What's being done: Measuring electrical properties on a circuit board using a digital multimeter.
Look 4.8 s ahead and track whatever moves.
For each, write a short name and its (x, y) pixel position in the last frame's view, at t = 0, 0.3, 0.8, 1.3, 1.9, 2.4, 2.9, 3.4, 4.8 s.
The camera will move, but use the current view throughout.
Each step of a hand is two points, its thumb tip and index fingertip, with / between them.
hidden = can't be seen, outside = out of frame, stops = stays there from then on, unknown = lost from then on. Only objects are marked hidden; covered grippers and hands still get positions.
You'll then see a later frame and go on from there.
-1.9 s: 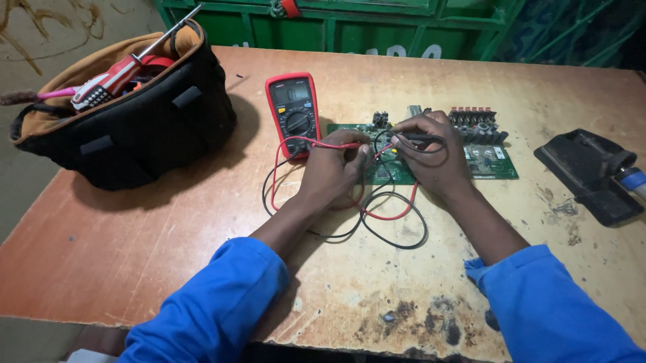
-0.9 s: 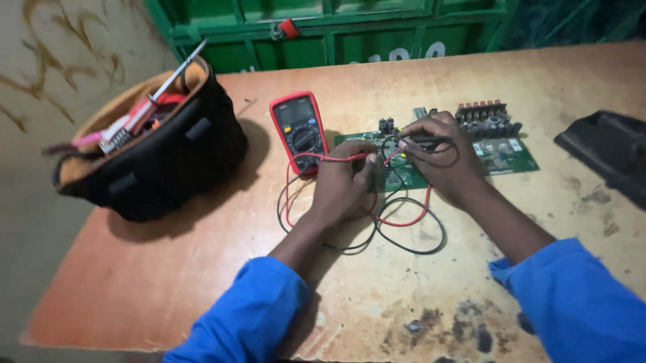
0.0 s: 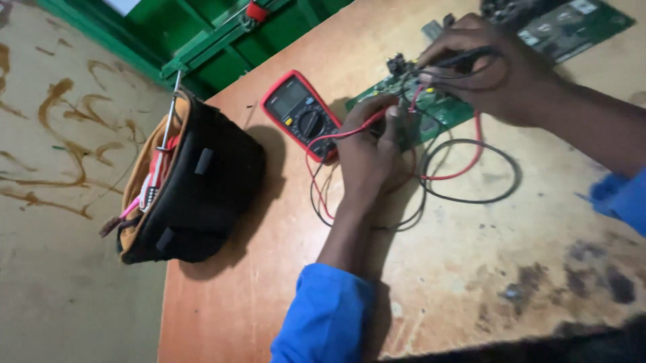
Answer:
red multimeter probe: (374, 118) (382, 119) (375, 106) (376, 101) (378, 102) (379, 101) (385, 103) (386, 104) (380, 104)
black multimeter probe: (459, 59) (469, 58) (479, 29) (465, 33) (454, 46) (452, 48) outside outside (505, 2)
left hand: (393, 109)/(396, 100) (403, 108)/(406, 99) (393, 97)/(395, 85) (391, 97)/(390, 88) (393, 101)/(392, 91) (395, 103)/(393, 89) (400, 101)/(403, 92) (400, 102)/(402, 91) (391, 105)/(398, 96)
right hand: (429, 84)/(422, 67) (433, 71)/(431, 64) (441, 58)/(440, 52) (424, 62)/(438, 53) (425, 63)/(425, 70) (424, 67)/(425, 69) outside (471, 4)/(473, 9) (465, 19)/(461, 27)

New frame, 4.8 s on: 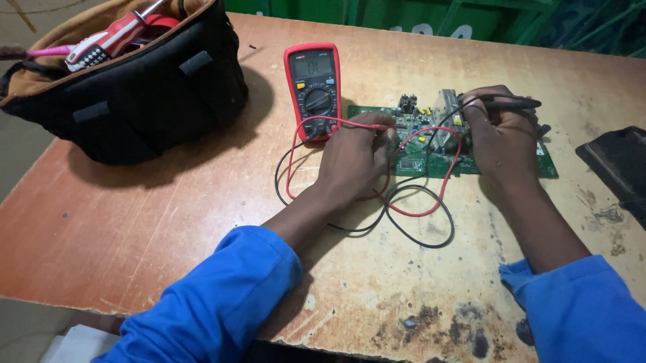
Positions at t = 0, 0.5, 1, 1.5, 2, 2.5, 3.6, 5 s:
red multimeter probe: (378, 127) (373, 125) (381, 131) stops

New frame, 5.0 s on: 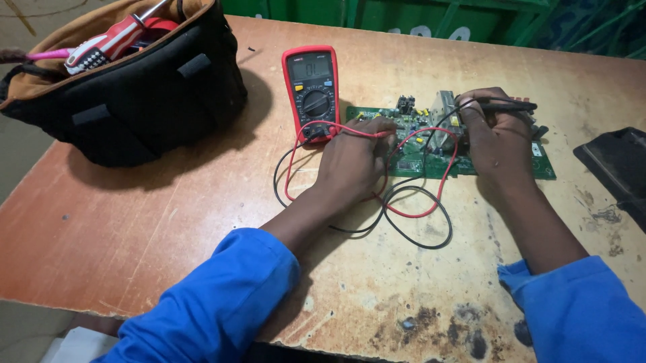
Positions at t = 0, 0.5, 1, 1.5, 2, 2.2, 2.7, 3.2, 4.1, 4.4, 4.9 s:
right hand: (466, 100)/(461, 102) (466, 101)/(461, 102) (465, 102)/(461, 102) (466, 101)/(460, 101) (466, 103)/(461, 101) (466, 102)/(462, 101) (468, 101)/(465, 107) (479, 103)/(473, 105) stops

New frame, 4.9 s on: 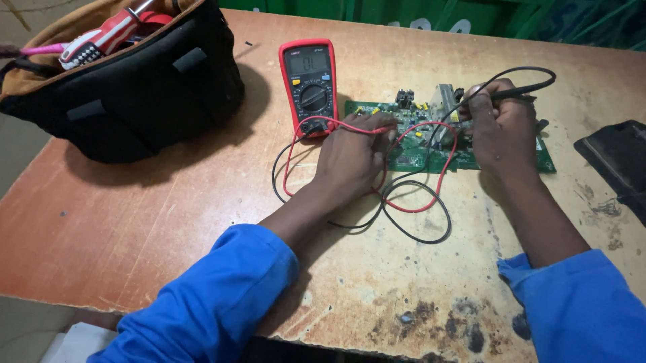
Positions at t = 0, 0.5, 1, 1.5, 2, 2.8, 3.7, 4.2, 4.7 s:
left hand: (388, 134)/(395, 128) (387, 136)/(396, 126) (387, 134)/(395, 127) (389, 134)/(395, 126) (382, 138)/(397, 126) (383, 141)/(397, 124) (376, 150)/(396, 124) (384, 139)/(397, 125) (385, 143)/(396, 124)

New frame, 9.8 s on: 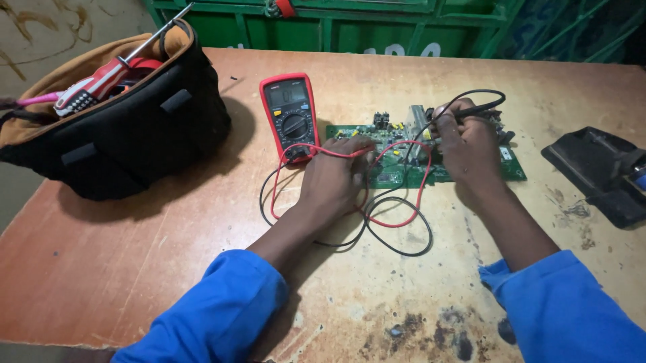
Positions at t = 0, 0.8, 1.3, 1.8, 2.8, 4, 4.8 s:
black multimeter probe: (467, 112) (507, 100) (502, 105) (505, 106) (501, 107) stops
right hand: (441, 114)/(433, 121) (486, 100)/(479, 111) (491, 114)/(481, 120) (488, 114)/(484, 115) (475, 107)/(478, 119) (473, 110)/(476, 117) (473, 109)/(476, 114)

